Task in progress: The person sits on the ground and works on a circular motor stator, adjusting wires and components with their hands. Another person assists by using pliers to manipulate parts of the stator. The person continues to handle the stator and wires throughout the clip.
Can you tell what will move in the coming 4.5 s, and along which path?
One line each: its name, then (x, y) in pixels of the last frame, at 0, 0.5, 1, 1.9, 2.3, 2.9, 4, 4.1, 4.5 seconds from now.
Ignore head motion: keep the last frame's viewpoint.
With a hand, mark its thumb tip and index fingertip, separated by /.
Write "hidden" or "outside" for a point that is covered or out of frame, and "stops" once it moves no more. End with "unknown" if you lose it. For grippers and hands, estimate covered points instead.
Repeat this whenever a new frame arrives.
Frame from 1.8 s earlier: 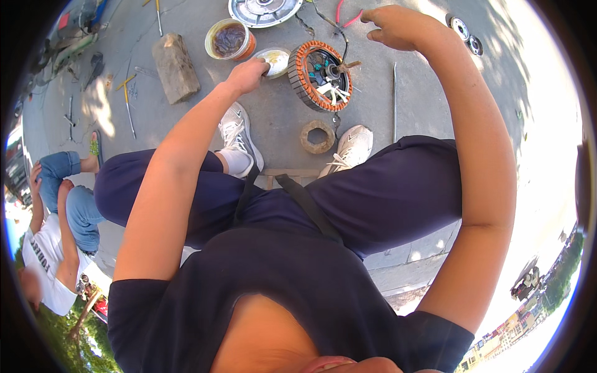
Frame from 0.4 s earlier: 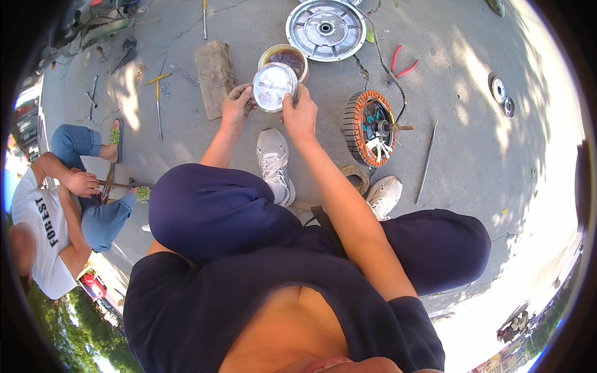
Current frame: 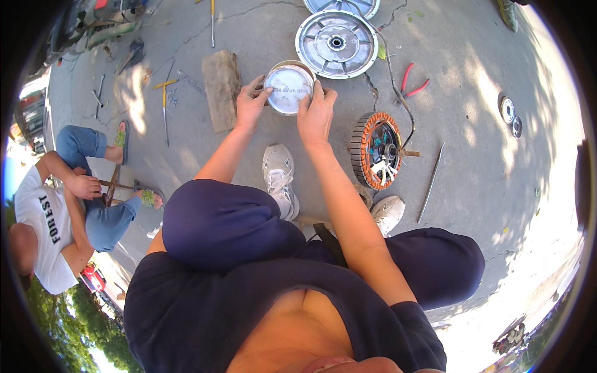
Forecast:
round silver-white lid: (288, 90) (288, 84) (279, 84) (472, 127) (486, 159) (493, 163) stops
orange grease tub: (292, 75) (287, 79) (281, 84) (457, 125) (474, 154) (480, 158) stops
left hand: (271, 88)/(262, 77) (268, 80)/(265, 75) (256, 74)/(265, 74) (473, 105)/(469, 112) (471, 165)/(473, 152) (444, 319)/(462, 301) (268, 235)/(303, 190) (269, 238)/(304, 194) (264, 235)/(296, 193)
right hand: (307, 97)/(318, 83) (309, 88)/(316, 76) (291, 84)/(306, 70) (479, 140)/(474, 130) (480, 169)/(478, 163) (477, 176)/(482, 179) (439, 194)/(454, 184) (438, 194)/(454, 184) (434, 200)/(450, 188)

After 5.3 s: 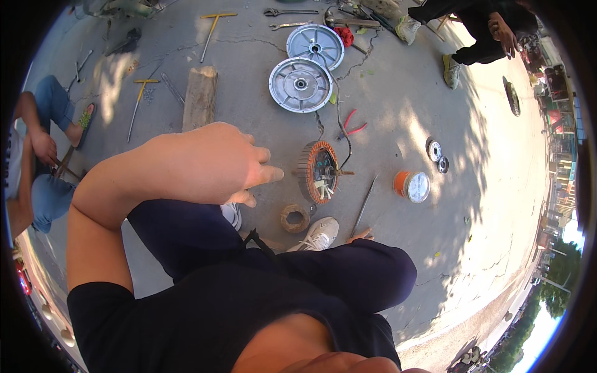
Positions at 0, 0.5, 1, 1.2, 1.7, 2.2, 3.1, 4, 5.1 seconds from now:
left hand: (244, 201)/(265, 174) (260, 233)/(277, 218) (268, 236)/(277, 226) (267, 239)/(279, 228) (275, 240)/(283, 220) (272, 231)/(284, 214) (265, 219)/(292, 198) (273, 230)/(294, 212) (274, 235)/(285, 218)
right hand: (363, 236)/(375, 228) (392, 207)/(391, 190) (333, 238)/(319, 211) (334, 234)/(323, 211) (329, 224)/(326, 210) (323, 222)/(324, 209) (327, 211)/(324, 200) (324, 220)/(321, 205) (328, 222)/(325, 208)

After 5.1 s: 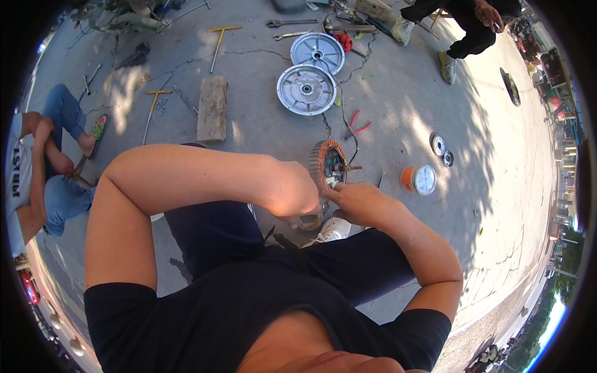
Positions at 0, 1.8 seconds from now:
left hand: (288, 222)/(298, 208) (273, 35)/(322, 64)
right hand: (339, 212)/(335, 199) (465, 108)/(421, 86)

